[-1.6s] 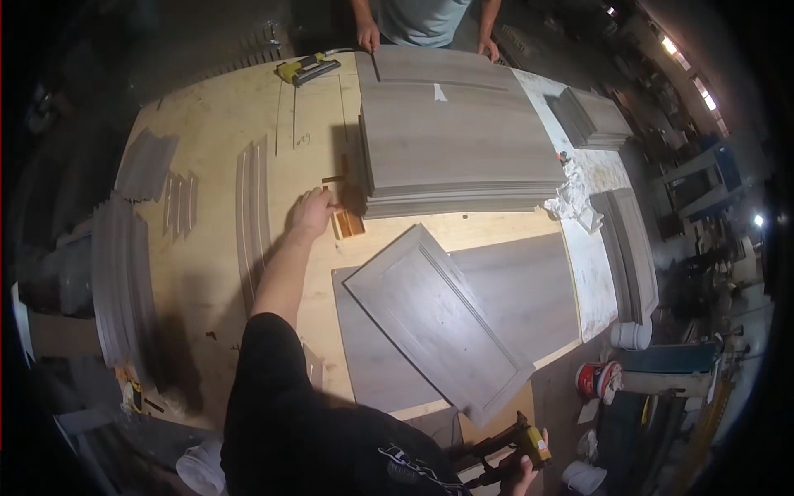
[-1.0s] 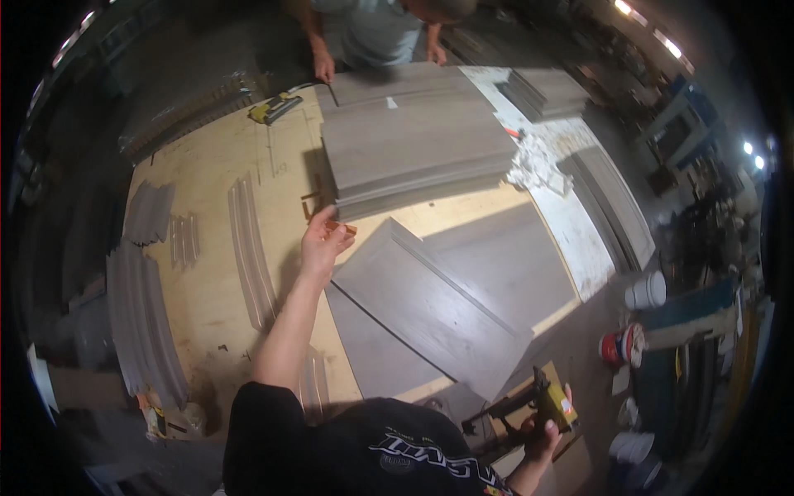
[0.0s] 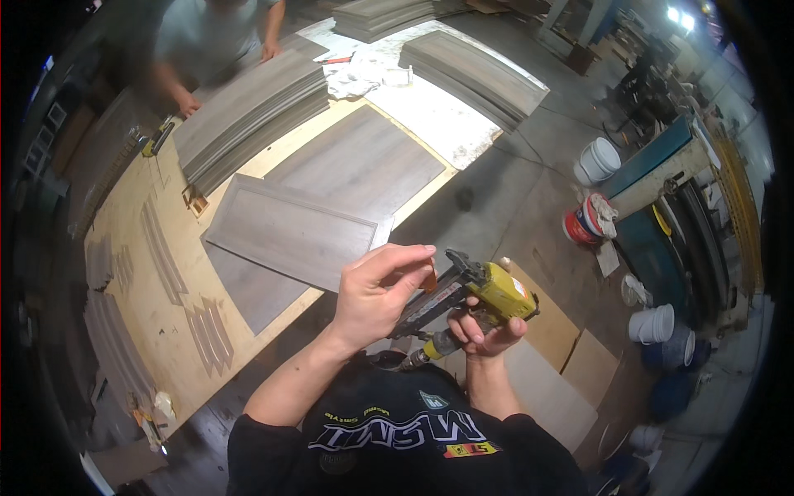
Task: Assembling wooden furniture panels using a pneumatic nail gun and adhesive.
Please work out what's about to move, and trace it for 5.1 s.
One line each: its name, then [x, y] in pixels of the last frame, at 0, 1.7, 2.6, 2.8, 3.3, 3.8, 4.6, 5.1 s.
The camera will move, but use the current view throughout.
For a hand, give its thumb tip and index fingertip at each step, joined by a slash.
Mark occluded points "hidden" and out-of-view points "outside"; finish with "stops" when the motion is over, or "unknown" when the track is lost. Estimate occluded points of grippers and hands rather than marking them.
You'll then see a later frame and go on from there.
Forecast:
yellow and black pneumatic nail gun: [481, 295] [408, 143] [417, 129] stops
gray framed cabinet door panel: [295, 233] [291, 239] [309, 233] [317, 237] [324, 233] [324, 254] stops
left hand: [424, 270]/[430, 253] [321, 273]/[303, 281] [311, 273]/[294, 280] [302, 278]/[277, 282] [316, 313]/[306, 328] [289, 324]/[280, 338] [286, 318]/[275, 331] [260, 297]/[254, 308]
right hand: [516, 323]/[497, 259] [408, 137]/[401, 114] [384, 254]/[372, 245] [380, 261]/[366, 259] [371, 158]/[367, 145] [383, 178]/[381, 165] [377, 180]/[382, 166] [376, 169]/[377, 159]

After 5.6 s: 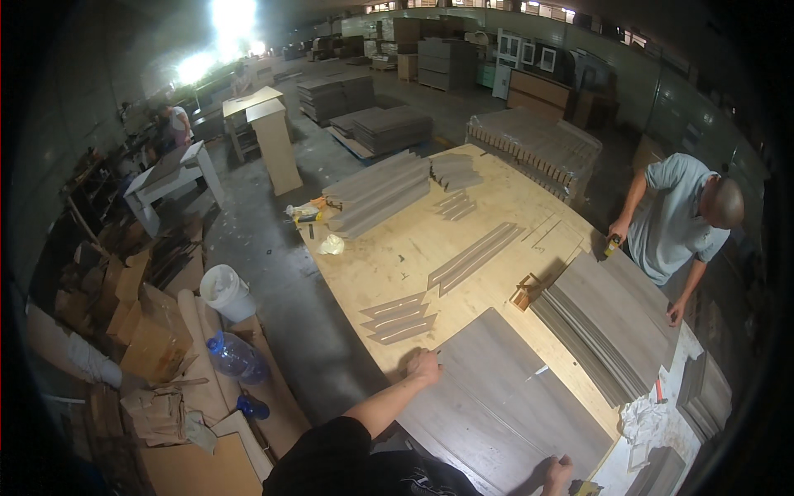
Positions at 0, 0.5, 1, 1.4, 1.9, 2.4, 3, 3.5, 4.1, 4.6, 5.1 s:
gray framed cabinet door panel: [473, 428] [505, 428] [514, 417] [515, 424] [498, 442] [514, 422] [508, 423] [508, 423] [504, 425] [501, 427] [526, 421]
left hand: [442, 367]/[433, 358] [464, 349]/[457, 348] [451, 333]/[447, 341] [437, 337]/[434, 346] [391, 365]/[390, 366] [421, 375]/[424, 361] [421, 387]/[435, 372] [420, 386]/[435, 370] [434, 361]/[437, 352] [440, 347]/[434, 346] [478, 345]/[483, 339]
right hand: [553, 459]/[564, 458] [591, 467]/[601, 465] [597, 482]/[595, 481] [591, 489]/[589, 489] outside outside/[548, 495] outside/[536, 495] outside [544, 486]/[551, 486] [557, 474]/[558, 474] [576, 451]/[583, 445]

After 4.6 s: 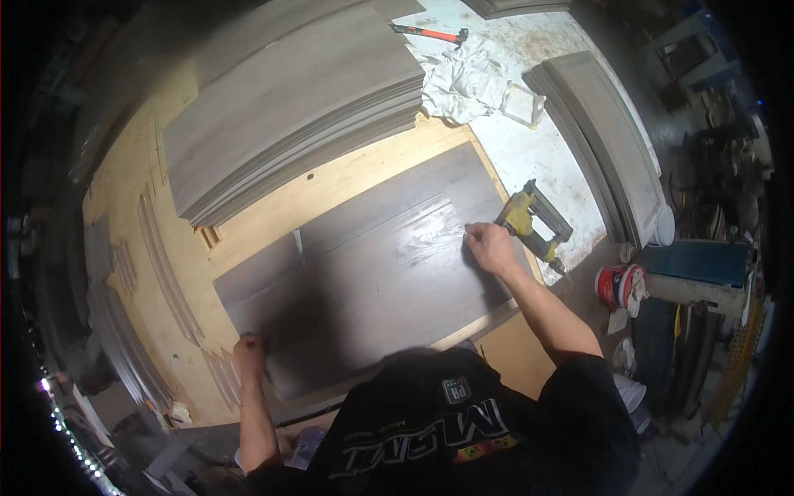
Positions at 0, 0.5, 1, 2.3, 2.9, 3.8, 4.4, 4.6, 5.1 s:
yellow and black pneumatic nail gun: [533, 221] [533, 221] [533, 221] [533, 221] [531, 215] [521, 293] [518, 301] [517, 301] [528, 312]
gray framed cabinet door panel: [366, 294] [365, 294] [349, 299] [367, 282] [361, 277] [362, 284] stops
left hand: [259, 336]/[258, 340] [253, 311]/[246, 304] [260, 305]/[254, 296] [297, 368]/[281, 353] [418, 315]/[411, 292] [447, 301]/[440, 277] [448, 300]/[440, 277] [448, 300]/[440, 277] [435, 306]/[429, 281]
right hand: [467, 236]/[469, 229] [445, 212]/[442, 197] [406, 225]/[401, 219] [491, 281]/[488, 266] [517, 230]/[522, 192] [517, 294]/[504, 262] [512, 305]/[502, 270] [512, 302]/[501, 268] [525, 315]/[519, 274]

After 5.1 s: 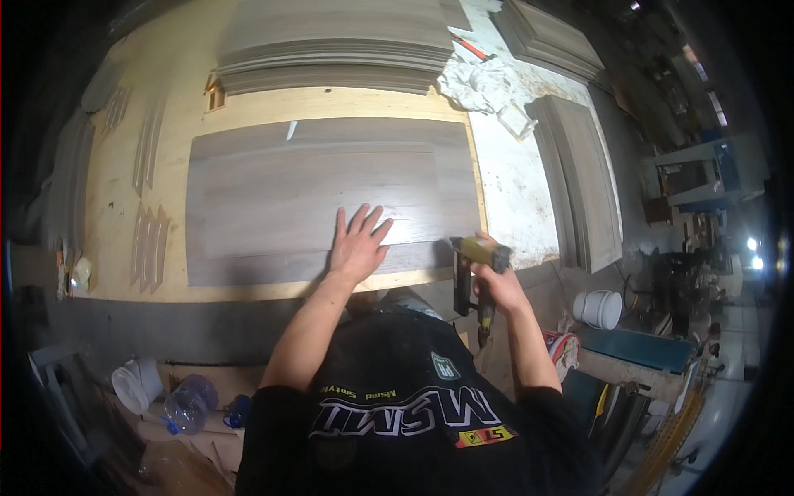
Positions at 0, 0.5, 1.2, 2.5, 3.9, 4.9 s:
yellow and black pneumatic nail gun: [476, 263] [338, 261] [219, 260] [211, 241] [208, 155] [221, 147]
left hand: [382, 248]/[385, 220] [236, 261]/[222, 241] [226, 264]/[222, 257] [225, 257]/[222, 258] [226, 182]/[222, 180] [226, 182]/[222, 181]
right hand: [471, 270]/[474, 235] [342, 277]/[337, 234] [233, 274]/[222, 241] [223, 256]/[218, 219] [209, 166]/[220, 146] [218, 159]/[232, 140]

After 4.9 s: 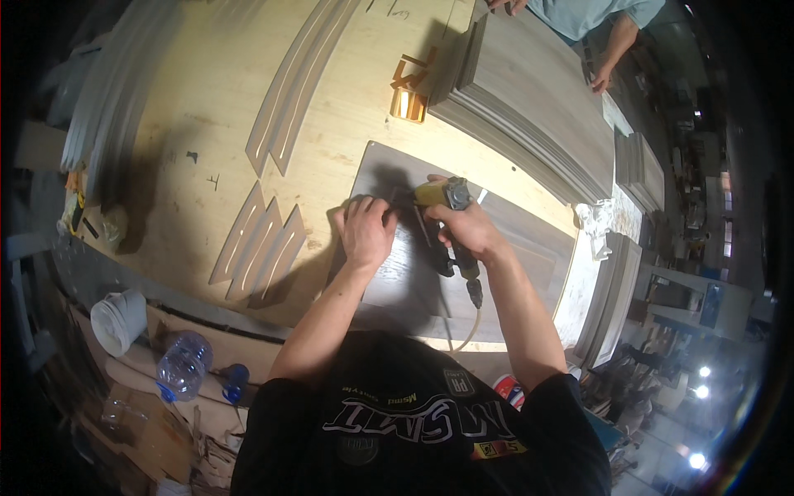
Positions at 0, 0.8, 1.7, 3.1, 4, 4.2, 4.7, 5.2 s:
yellow and black pneumatic nail gun: [444, 207] [434, 209] [541, 329] [570, 274] [570, 278] [569, 277] [570, 276] [568, 270]
left hand: [394, 214]/[387, 210] [390, 223]/[382, 218] [367, 232]/[359, 227] [320, 278]/[308, 276] [319, 277]/[310, 275] [321, 278]/[313, 276] [319, 278]/[308, 275] [327, 281]/[317, 278]
right hand: [429, 213]/[430, 183] [419, 217]/[418, 184] [535, 330]/[543, 306] [568, 277]/[567, 255] [569, 281]/[567, 260] [567, 280]/[566, 259] [569, 277]/[566, 257] [567, 272]/[565, 251]

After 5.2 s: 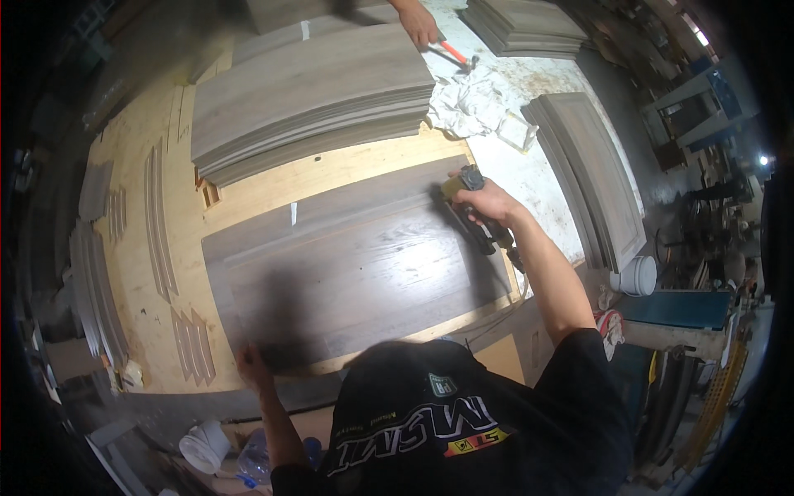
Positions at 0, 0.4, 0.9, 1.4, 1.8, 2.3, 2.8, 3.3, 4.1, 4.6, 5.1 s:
yellow and black pneumatic nail gun: [465, 196] [467, 196] [466, 197] [457, 197] [455, 226] [307, 331] [252, 304] [252, 307] [335, 224] [335, 228] [357, 221]
left hand: [251, 346]/[250, 347] [252, 345]/[251, 347] [253, 345]/[251, 346] [257, 341]/[255, 341] [274, 346]/[259, 339] [276, 345]/[260, 335] [260, 315]/[257, 313] [260, 314]/[257, 311] [258, 317]/[255, 318] stops
right hand: [458, 200]/[451, 178] [459, 201]/[452, 177] [454, 200]/[449, 175] [445, 201]/[440, 178] [446, 232]/[440, 199] [304, 347]/[292, 311] [243, 317]/[243, 287] [243, 322]/[242, 291] [320, 227]/[329, 231] [320, 233]/[328, 238] [339, 226]/[349, 231]

